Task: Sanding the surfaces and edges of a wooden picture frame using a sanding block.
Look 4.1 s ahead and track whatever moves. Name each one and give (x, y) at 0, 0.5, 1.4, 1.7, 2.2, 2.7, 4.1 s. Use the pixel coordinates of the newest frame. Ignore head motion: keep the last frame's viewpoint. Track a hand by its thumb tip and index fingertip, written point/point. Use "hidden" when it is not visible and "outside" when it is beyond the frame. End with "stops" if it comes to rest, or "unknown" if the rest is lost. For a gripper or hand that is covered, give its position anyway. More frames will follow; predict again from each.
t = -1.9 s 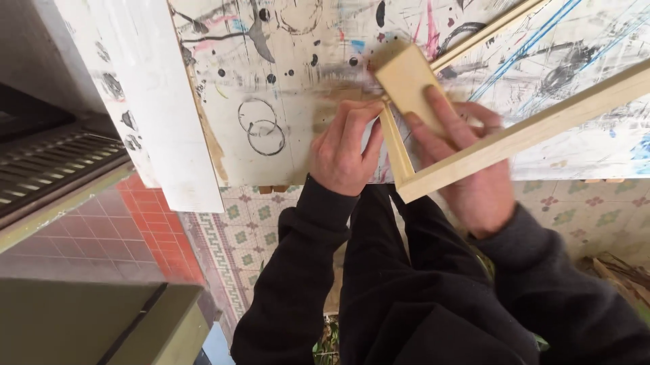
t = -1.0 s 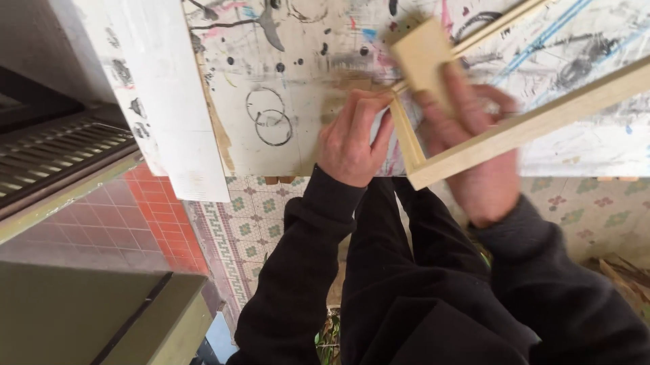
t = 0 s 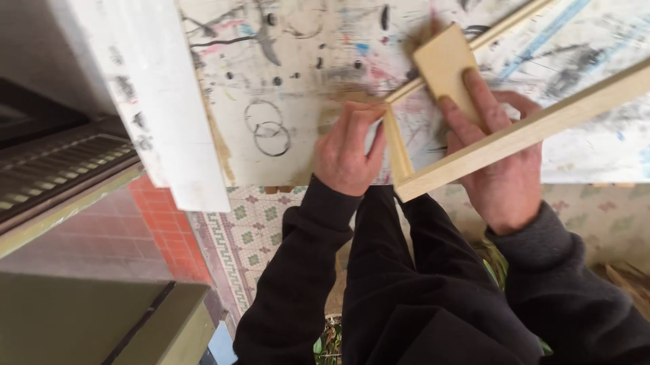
light wooden picture frame: (528, 86) (539, 76) (552, 62) (560, 60) (550, 66) (567, 61) (537, 69)
long tan sanding block: (479, 120) (470, 132) (491, 127) (499, 121) (485, 97) (556, 89) (486, 90)
left hand: (380, 120)/(376, 109) (385, 120)/(378, 107) (387, 123)/(379, 103) (390, 125)/(382, 102) (390, 126)/(382, 106) (387, 124)/(383, 100) (418, 89)/(423, 69)
right hand: (438, 132)/(442, 95) (443, 137)/(441, 107) (455, 126)/(450, 97) (461, 118)/(463, 92) (472, 98)/(459, 76) (523, 84)/(510, 61) (473, 89)/(469, 59)

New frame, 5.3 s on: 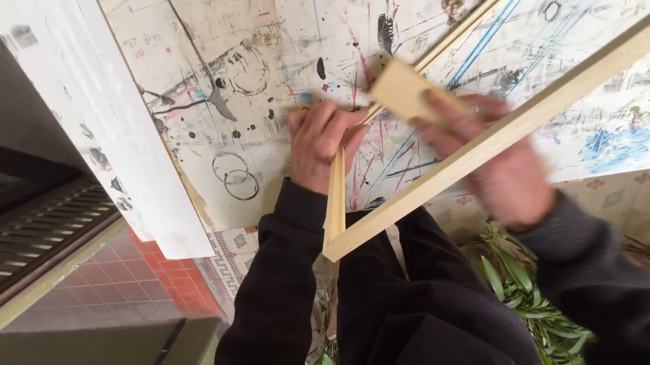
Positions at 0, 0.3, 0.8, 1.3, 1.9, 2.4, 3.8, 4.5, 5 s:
light wooden picture frame: (477, 96) (477, 92) (480, 90) (491, 88) (502, 96) (494, 104) (505, 108) (497, 97) (477, 103)
long tan sanding block: (457, 132) (456, 133) (468, 100) (524, 102) (513, 113) (458, 120) (558, 84) (512, 61) (501, 101)
right hand: (438, 129)/(424, 107) (441, 134)/(426, 112) (444, 110)/(442, 76) (488, 99)/(489, 79) (472, 124)/(466, 88) (458, 129)/(438, 100) (492, 94)/(495, 62) (499, 66)/(499, 33) (487, 108)/(464, 83)

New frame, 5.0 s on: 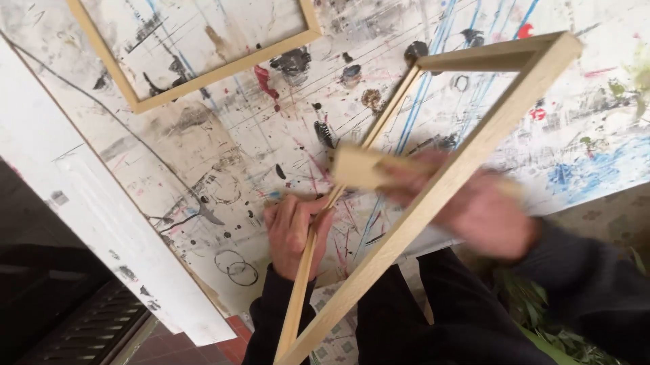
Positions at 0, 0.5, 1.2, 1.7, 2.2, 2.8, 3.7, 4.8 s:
light wooden picture frame: (416, 177) (436, 170) (415, 177) (448, 197) (458, 190) (446, 185) (412, 169) (427, 185)
long tan sanding block: (427, 182) (439, 140) (420, 155) (485, 202) (466, 212) (435, 175) (445, 180) (469, 176)
left hand: (334, 214)/(326, 206) (333, 213)/(327, 204) (335, 213)/(327, 202) (327, 225)/(315, 211) (339, 229)/(326, 213) (347, 223)/(338, 207) (353, 214)/(346, 204) (350, 221)/(343, 211)
right hand: (419, 187)/(388, 176) (421, 156)/(408, 143) (408, 165)/(390, 143) (469, 214)/(460, 220) (455, 234)/(429, 209) (398, 189)/(374, 178) (432, 209)/(409, 184) (430, 175)/(386, 163)

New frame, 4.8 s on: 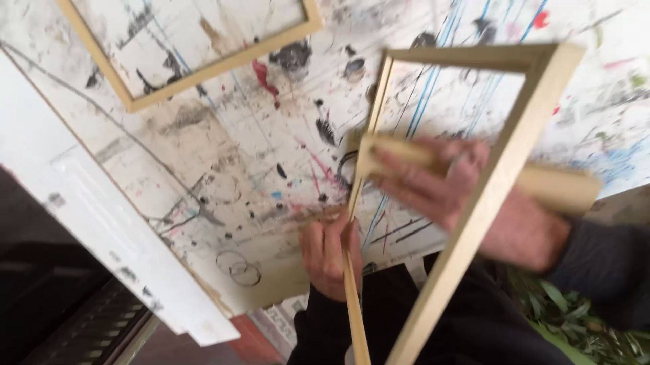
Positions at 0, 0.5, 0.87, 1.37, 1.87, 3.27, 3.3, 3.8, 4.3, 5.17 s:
light wooden picture frame: (432, 182) (477, 182) (481, 188) (454, 188) (418, 200) (398, 204) (404, 203) (384, 205) (394, 186) (366, 191)
long tan sanding block: (477, 174) (495, 114) (482, 164) (476, 136) (494, 116) (490, 139) (501, 126) (447, 175) (488, 120) (472, 163)
left hand: (353, 221)/(345, 211) (353, 222)/(344, 210) (354, 223)/(343, 210) (349, 229)/(338, 216) (349, 227)/(342, 213) (348, 228)/(342, 217) (346, 229)/(341, 217) (347, 228)/(342, 216) (348, 225)/(343, 214) (342, 231)/(337, 217)
right hand: (435, 173)/(389, 161) (446, 135)/(405, 118) (439, 160)/(391, 147) (437, 136)/(395, 128) (437, 150)/(407, 127) (415, 201)/(390, 174) (413, 207)/(388, 179) (410, 201)/(370, 188) (465, 115)/(428, 102) (439, 178)/(389, 170)

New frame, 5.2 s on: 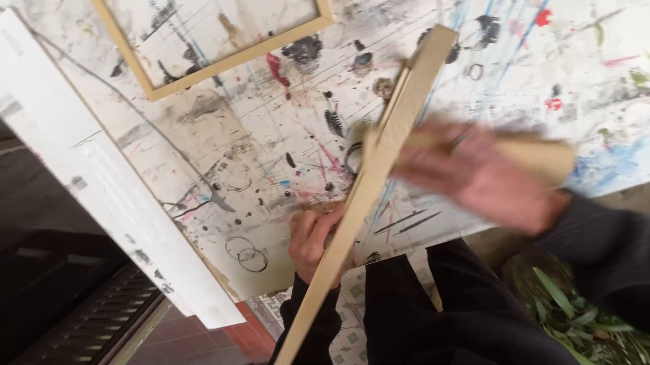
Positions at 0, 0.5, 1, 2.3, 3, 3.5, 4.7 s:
light wooden picture frame: (368, 182) (362, 188) (365, 197) (367, 187) (365, 193) (367, 191) (383, 198)
long tan sanding block: (469, 157) (462, 143) (471, 138) (458, 123) (461, 140) (459, 143) (463, 128)
left hand: (344, 221)/(339, 207) (344, 218)/(333, 210) (371, 274)/(354, 275) (374, 147)/(372, 136) (372, 147)/(371, 142) (371, 148)/(371, 145) (377, 148)/(375, 145)
right hand: (438, 171)/(390, 162) (452, 144)/(411, 124) (422, 151)/(390, 123) (408, 146)/(383, 110) (408, 151)/(380, 124) (405, 156)/(379, 128) (428, 139)/(393, 115)

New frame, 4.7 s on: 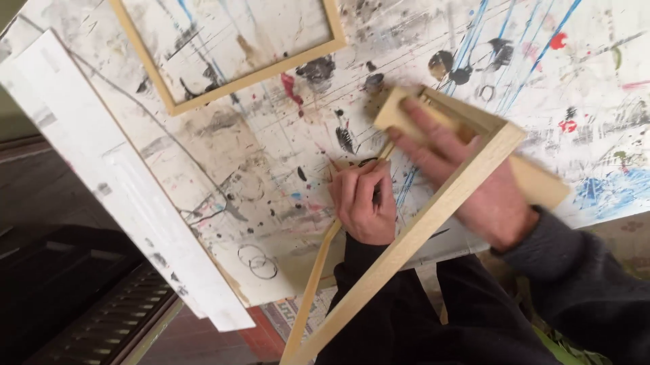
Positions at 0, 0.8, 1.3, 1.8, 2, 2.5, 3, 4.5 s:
light wooden picture frame: (391, 218) (377, 224) (386, 217) (304, 157) (307, 152) (313, 146) (307, 150) (399, 201)
long tan sanding block: (472, 152) (473, 162) (472, 161) (460, 161) (471, 148) (488, 140) (478, 154) (489, 139)
left hand: (386, 170)/(384, 167) (389, 184)/(383, 172) (335, 263)/(306, 248) (317, 251)/(313, 244) (317, 250)/(312, 243) (317, 250)/(310, 241) (316, 250)/(311, 242) (338, 256)/(328, 254)
right hand: (437, 161)/(402, 138) (428, 179)/(395, 141) (414, 190)/(394, 143) (427, 173)/(385, 148) (426, 167)/(391, 140) (445, 154)/(404, 133) (425, 168)/(393, 147) (435, 158)/(399, 131)

